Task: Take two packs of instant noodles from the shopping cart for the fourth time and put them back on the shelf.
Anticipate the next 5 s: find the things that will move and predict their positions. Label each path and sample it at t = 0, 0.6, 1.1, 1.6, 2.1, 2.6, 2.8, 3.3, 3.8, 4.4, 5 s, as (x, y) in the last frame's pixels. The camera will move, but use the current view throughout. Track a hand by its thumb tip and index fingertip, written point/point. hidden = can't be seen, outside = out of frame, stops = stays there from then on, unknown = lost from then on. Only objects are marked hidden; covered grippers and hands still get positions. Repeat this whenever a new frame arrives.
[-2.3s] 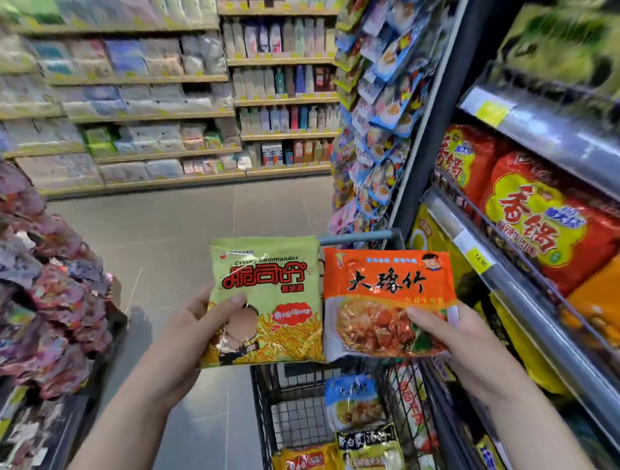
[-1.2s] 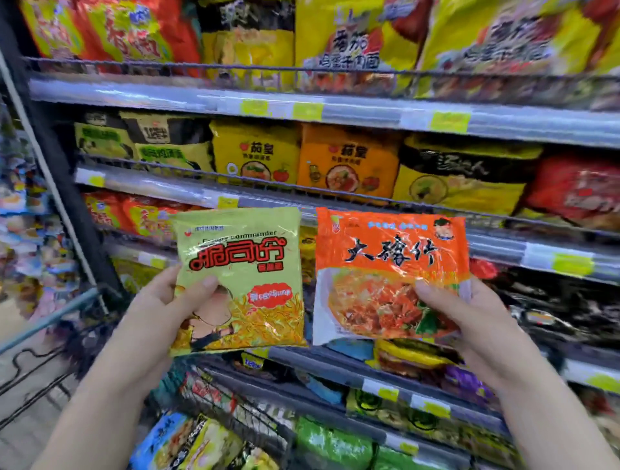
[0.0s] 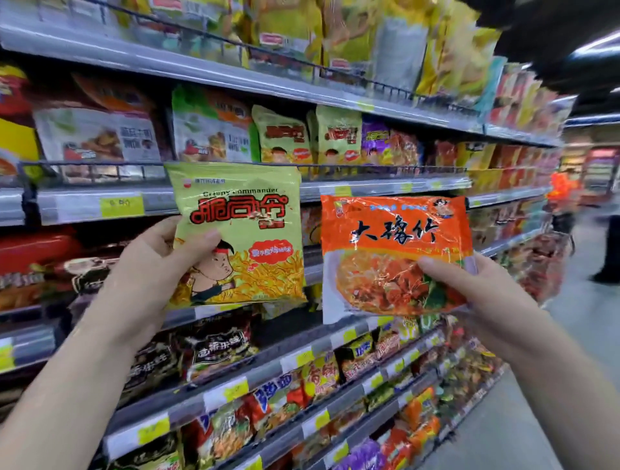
green Crispy Commander noodle pack: (238, 235) (266, 176) (271, 142) hidden hidden hidden (283, 139) stops
orange instant noodle pack: (397, 257) (365, 185) (372, 181) hidden hidden hidden (381, 191) (371, 182) (417, 179) (428, 153) (419, 144)
left hand: (228, 240)/(224, 227) (258, 173)/(256, 166) (274, 139)/(267, 141) unknown
right hand: (419, 263)/(416, 268) (379, 187)/(370, 190) (384, 188)/(377, 184) unknown

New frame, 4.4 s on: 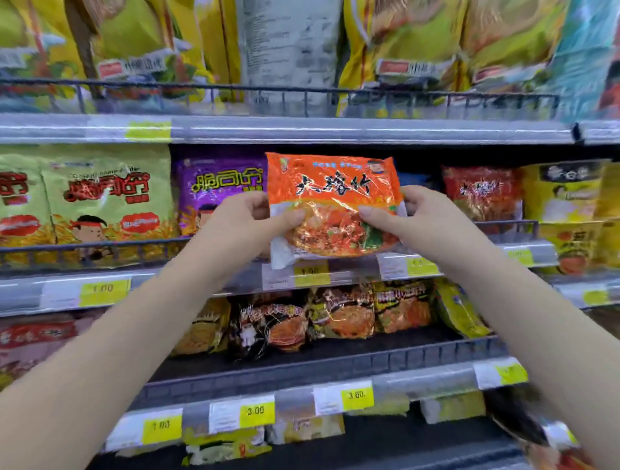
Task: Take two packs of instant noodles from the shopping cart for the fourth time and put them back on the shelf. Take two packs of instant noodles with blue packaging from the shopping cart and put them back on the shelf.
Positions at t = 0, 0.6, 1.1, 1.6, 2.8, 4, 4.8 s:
orange instant noodle pack: (334, 207) (339, 186) (345, 199) (345, 200) hidden hidden hidden
left hand: (309, 213)/(297, 215) (317, 186)/(300, 181) (321, 217)/(301, 203) (310, 221)/(289, 193) outside unknown
right hand: (359, 206)/(369, 210) (366, 190)/(375, 180) (369, 212)/(374, 197) (376, 217)/(385, 200) outside unknown

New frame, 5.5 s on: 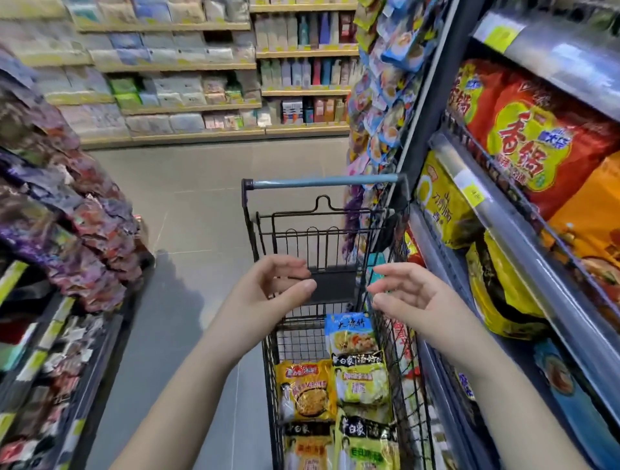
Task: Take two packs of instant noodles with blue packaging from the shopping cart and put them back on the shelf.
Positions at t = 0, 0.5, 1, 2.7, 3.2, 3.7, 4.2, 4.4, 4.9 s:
blue instant noodle pack: (350, 333) (350, 333) (350, 329) (316, 300) (295, 296) (295, 295) (296, 294) (291, 296) (278, 256)
blue instant noodle pack: hidden hidden hidden (355, 315) (350, 329) (348, 332) (347, 333) (348, 324) (363, 266)
left hand: (310, 285)/(305, 266) (331, 289)/(327, 278) (335, 332)/(327, 329) (322, 291)/(311, 299) (298, 293)/(294, 291) unknown
right hand: (379, 300)/(375, 271) (374, 296)/(374, 280) (370, 316)/(373, 303) (362, 314)/(369, 311) (350, 330)/(367, 326) (342, 334)/(372, 328) (340, 335)/(356, 337) (341, 322)/(353, 336) (362, 271)/(363, 284)

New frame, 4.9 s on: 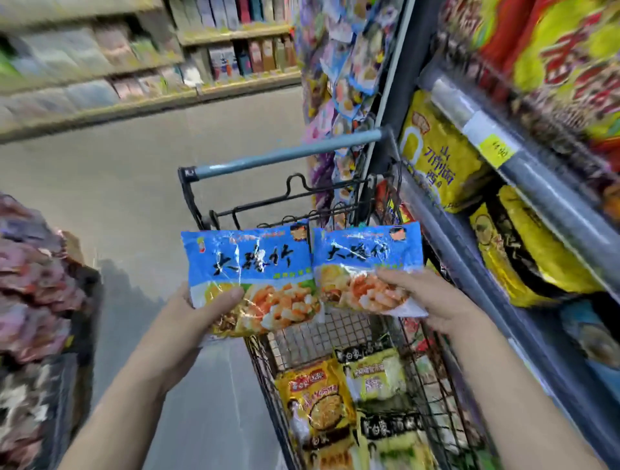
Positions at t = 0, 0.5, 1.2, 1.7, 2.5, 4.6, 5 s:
blue instant noodle pack: (252, 279) (272, 271) hidden hidden hidden hidden hidden
blue instant noodle pack: (369, 269) (595, 327) hidden hidden hidden hidden hidden
left hand: (248, 297)/(245, 289) (223, 354)/(254, 252) unknown
right hand: (371, 278)/(371, 291) outside/(581, 307) unknown

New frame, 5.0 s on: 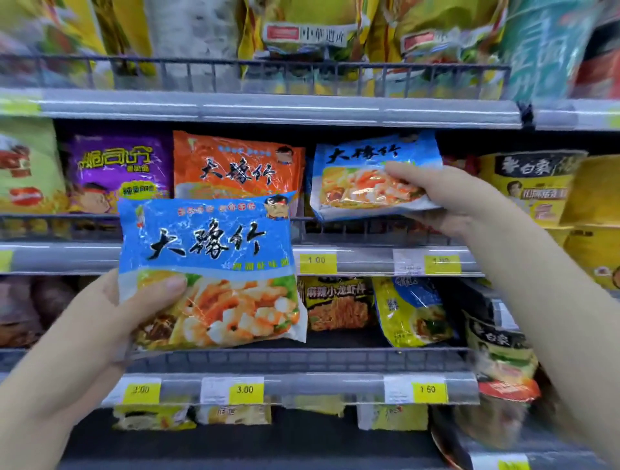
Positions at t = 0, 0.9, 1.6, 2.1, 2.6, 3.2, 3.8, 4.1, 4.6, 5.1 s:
blue instant noodle pack: hidden hidden hidden (269, 254) (322, 208) (366, 180) (364, 179) (358, 189) (358, 192) (363, 193)
blue instant noodle pack: (376, 177) (346, 184) (346, 189) (354, 187) (405, 169) hidden hidden hidden hidden hidden
right hand: (382, 167)/(385, 175) (340, 194)/(365, 189) (358, 200)/(393, 188) (386, 195)/(405, 181) (406, 190)/(385, 204) (399, 183)/(401, 185) (383, 190)/(396, 184) (377, 196)/(387, 177) (378, 199)/(387, 177) (411, 199)/(416, 188)

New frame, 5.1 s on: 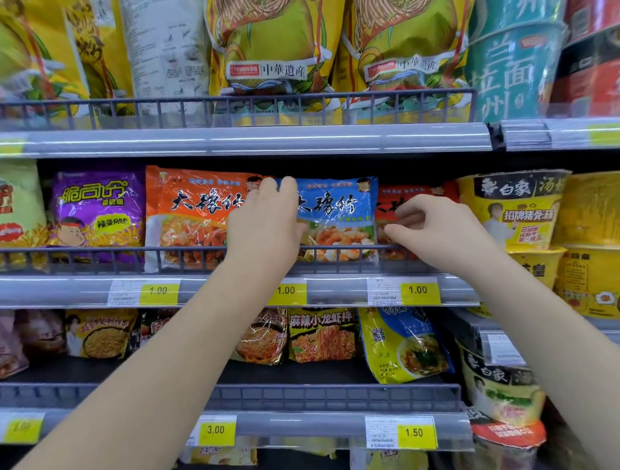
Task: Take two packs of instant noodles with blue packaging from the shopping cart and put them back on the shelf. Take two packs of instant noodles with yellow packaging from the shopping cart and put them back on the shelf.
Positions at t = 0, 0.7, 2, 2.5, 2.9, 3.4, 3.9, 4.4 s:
left hand: (305, 219)/(287, 187) (269, 249)/(260, 213) unknown
right hand: (386, 224)/(393, 212) (356, 246)/(357, 224) unknown

